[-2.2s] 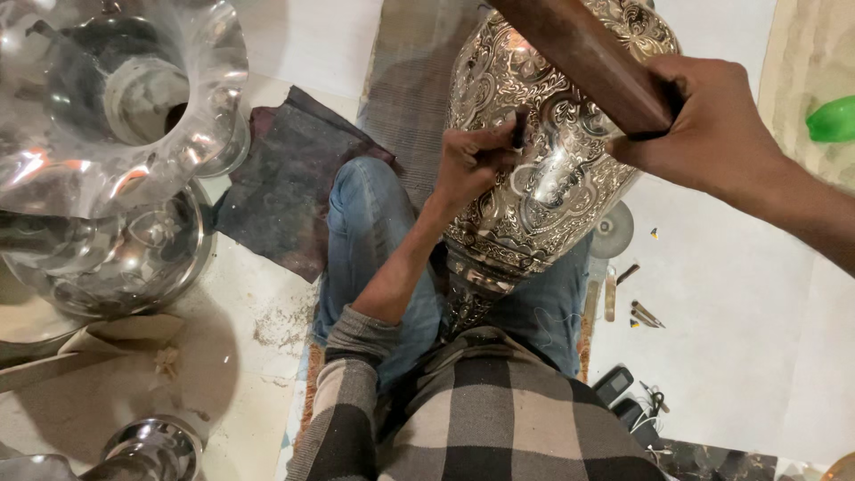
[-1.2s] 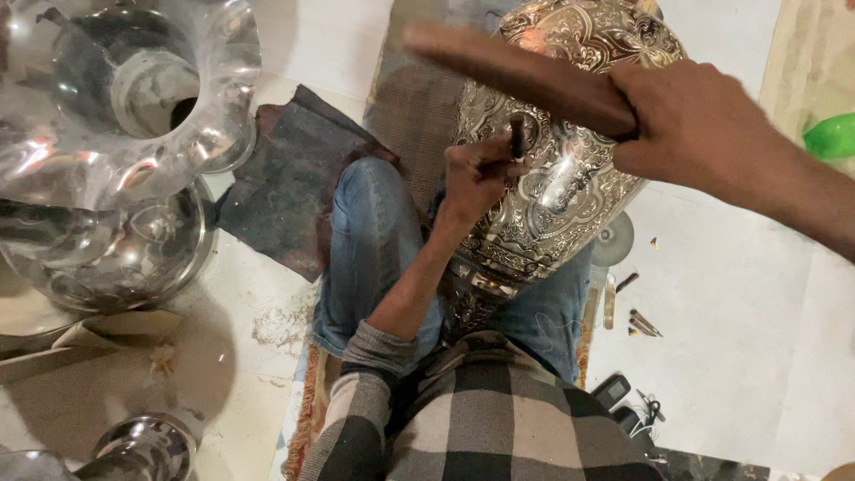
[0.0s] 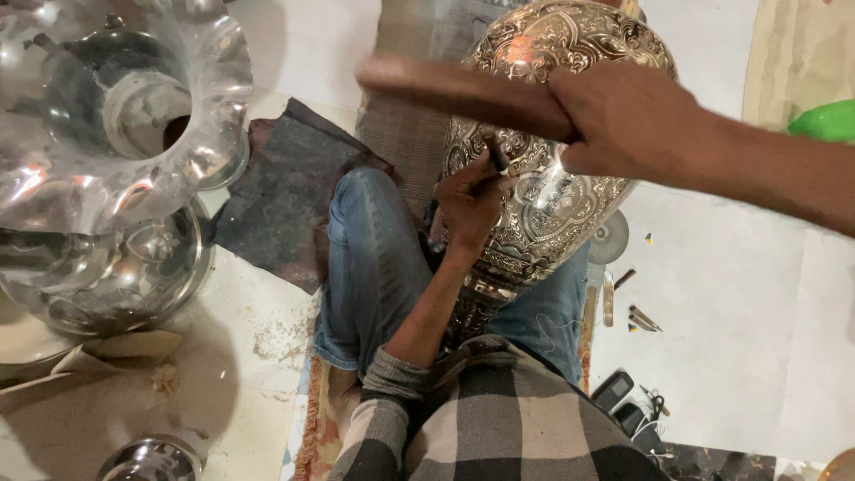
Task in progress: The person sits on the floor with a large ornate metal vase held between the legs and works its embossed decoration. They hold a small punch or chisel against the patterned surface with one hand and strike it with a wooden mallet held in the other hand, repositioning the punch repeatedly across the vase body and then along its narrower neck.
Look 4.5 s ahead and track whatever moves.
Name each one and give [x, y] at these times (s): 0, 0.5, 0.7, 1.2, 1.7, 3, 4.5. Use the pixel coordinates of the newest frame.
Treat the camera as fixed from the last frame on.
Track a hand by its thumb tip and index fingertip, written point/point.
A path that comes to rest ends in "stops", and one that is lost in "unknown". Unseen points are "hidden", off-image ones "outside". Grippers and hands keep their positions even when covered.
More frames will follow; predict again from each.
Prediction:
wooden mallet stick: [494, 99] [495, 118] [483, 122] [642, 93] [609, 272] [588, 31] [546, 76]
small dark metal chisel: [497, 156] [493, 164] [492, 169] [455, 146] [535, 103] [545, 98] [517, 117]
left hand: [502, 172]/[498, 152] [507, 181]/[509, 168] [492, 186]/[504, 173] [484, 160]/[471, 132] [529, 126]/[550, 107] [538, 128]/[548, 84] [527, 136]/[529, 113]
right hand: [566, 147]/[570, 102] [579, 154]/[578, 110] [566, 163]/[562, 111] [607, 187]/[637, 174] [557, 323]/[568, 316] [661, 118]/[682, 84] [618, 122]/[626, 78]

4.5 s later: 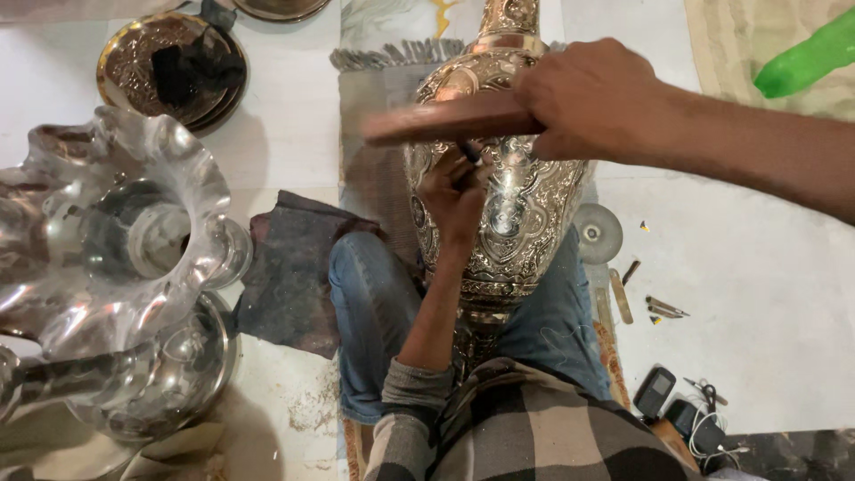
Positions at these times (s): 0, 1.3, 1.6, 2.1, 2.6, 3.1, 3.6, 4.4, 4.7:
wooden mallet stick: [474, 118] [435, 126] [443, 137] [456, 141] [442, 94] [521, 100] [485, 90] [442, 82] [453, 102]
small dark metal chisel: [472, 154] [461, 171] [465, 172] [469, 172] [430, 156] [463, 137] [462, 136] [458, 140] [462, 147]
left hand: [486, 167]/[481, 148] [469, 178]/[470, 163] [481, 179]/[476, 161] [486, 182]/[479, 169] [457, 164]/[445, 145] [475, 158]/[474, 133] [467, 155]/[470, 129] [475, 162]/[464, 134] [476, 166]/[481, 145]
right hand: [549, 137]/[543, 99] [529, 144]/[521, 113] [539, 149]/[536, 121] [531, 152]/[524, 115] [526, 173]/[528, 136] [578, 186]/[585, 150] [580, 141]/[576, 100] [535, 137]/[524, 101] [534, 129]/[518, 92]

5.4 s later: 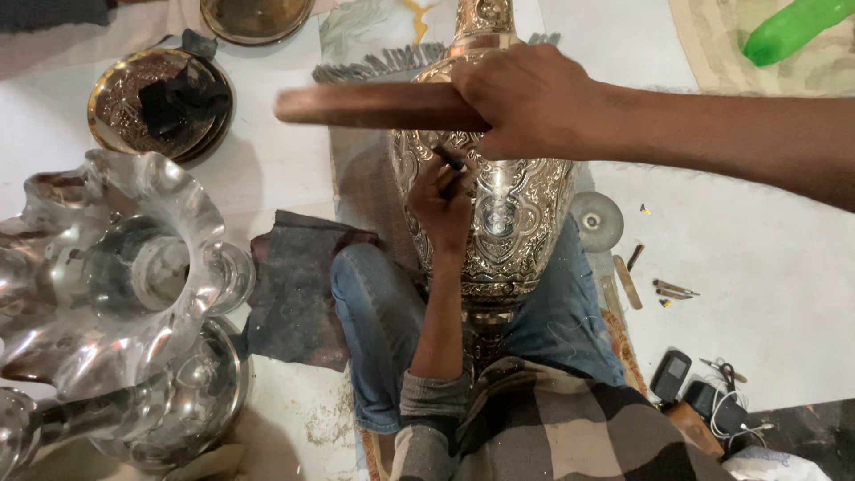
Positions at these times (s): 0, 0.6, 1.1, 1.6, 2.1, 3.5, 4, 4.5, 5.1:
wooden mallet stick: [403, 107] [404, 116] [436, 137] [419, 138] [509, 88] [606, 235] [656, 271] [592, 258] [632, 263]
small dark metal chisel: [450, 159] [447, 164] [449, 170] [448, 174] [408, 168] [537, 204] [536, 212] [527, 215] [557, 161]
left hand: [468, 168]/[463, 152] [470, 178]/[458, 158] [464, 181]/[451, 159] [468, 187]/[461, 168] [438, 174]/[419, 153] [504, 196]/[545, 202] [505, 196]/[542, 208] [510, 208]/[527, 211] [521, 163]/[547, 164]
right hand: [496, 138]/[488, 98] [498, 142]/[489, 107] [506, 144]/[492, 115] [500, 153]/[489, 110] [555, 180]/[554, 133] [580, 270]/[592, 273] [581, 262]/[593, 266] [583, 271]/[592, 274] [576, 279]/[587, 285]

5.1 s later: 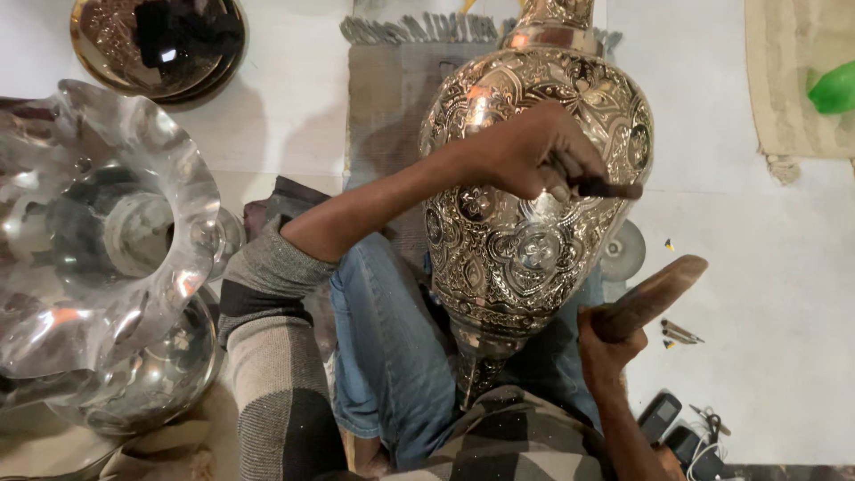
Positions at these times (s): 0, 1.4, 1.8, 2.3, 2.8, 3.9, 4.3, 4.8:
wooden mallet stick: [647, 301] [645, 317] [641, 321] [613, 289] [644, 334] [596, 293] [595, 269] [622, 247]
small dark metal chisel: [605, 190] [572, 242] [565, 240] [564, 242] [550, 241] [565, 141] [572, 153] [573, 156]
left hand: [563, 182]/[595, 192] [537, 209]/[576, 234] [538, 214]/[572, 237] [531, 221]/[564, 239] [526, 216]/[542, 230] [537, 143]/[576, 131] [535, 157]/[576, 149] [549, 156]/[579, 154]
right hand: [584, 305]/[594, 313] [596, 287]/[607, 292] [592, 286]/[611, 279] [600, 284]/[613, 294] [616, 285]/[622, 296] [560, 336]/[568, 325] [566, 323]/[587, 294] [587, 306]/[634, 268]

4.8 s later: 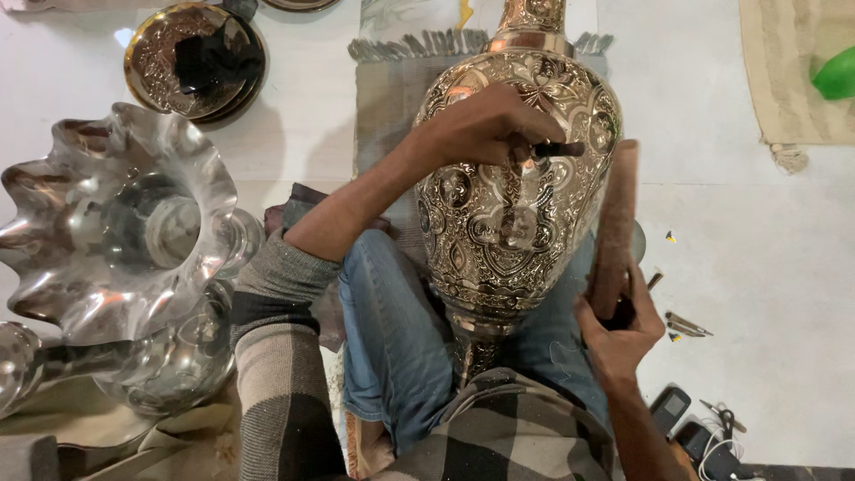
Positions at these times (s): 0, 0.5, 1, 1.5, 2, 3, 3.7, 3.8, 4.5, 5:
wooden mallet stick: [613, 237] [654, 197] [630, 209] [634, 204] [653, 216] [639, 221] [605, 214] [654, 208] [607, 165] [672, 95]
small dark metal chisel: [556, 150] [560, 148] [562, 150] [560, 137] [564, 154] [558, 173] [554, 163] [553, 157] [545, 140] [538, 123]
left hand: [535, 151]/[561, 147] [528, 145]/[559, 143] [532, 145]/[562, 143] [532, 148]/[564, 136] [540, 149]/[563, 154] [530, 157]/[554, 165] [515, 159]/[547, 161] [517, 159]/[547, 155] [512, 152]/[545, 137] [514, 141]/[534, 131]
right hand: [582, 295]/[626, 256] [606, 267]/[661, 221] [579, 268]/[636, 223] [581, 267]/[637, 220] [587, 265]/[639, 230] [589, 261]/[623, 240] [595, 263]/[633, 228] [603, 260]/[643, 228] [629, 226]/[659, 172] [642, 180]/[661, 131]

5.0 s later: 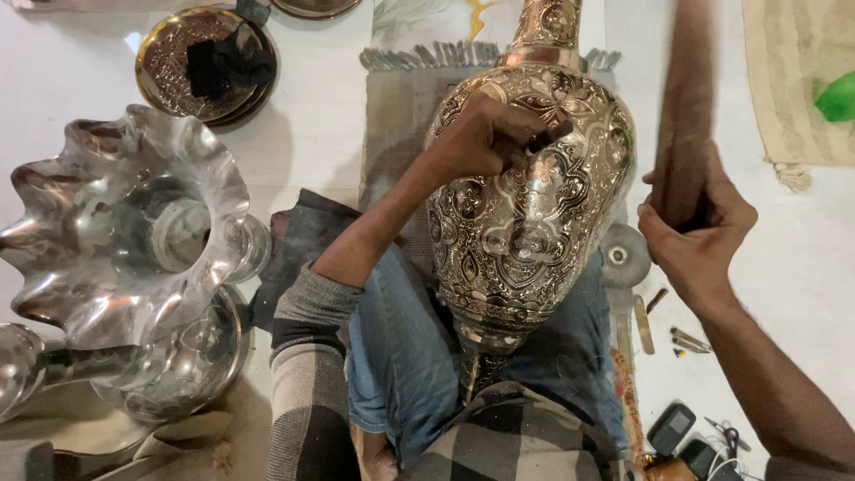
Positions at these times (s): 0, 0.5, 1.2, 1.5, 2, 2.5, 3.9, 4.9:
wooden mallet stick: [685, 114] [605, 128] [652, 66] [589, 87] [600, 50] [546, 62] [536, 73] [535, 93]
small dark metal chisel: [549, 136] [536, 136] [522, 129] [522, 126] [513, 122] [503, 124] [487, 135] [483, 143]
left hand: [524, 154]/[545, 144] [512, 152]/[535, 137] [499, 145]/[527, 116] [510, 153]/[527, 126] [508, 150]/[518, 127] [510, 153]/[511, 124] [503, 158]/[499, 138] [506, 166]/[489, 144]
right hand: [653, 196]/[673, 149] [657, 181]/[669, 98] [663, 163]/[656, 70] [653, 146]/[631, 57] [648, 142]/[598, 57] [613, 119]/[554, 24] [573, 108]/[496, 42] [570, 114]/[490, 56]

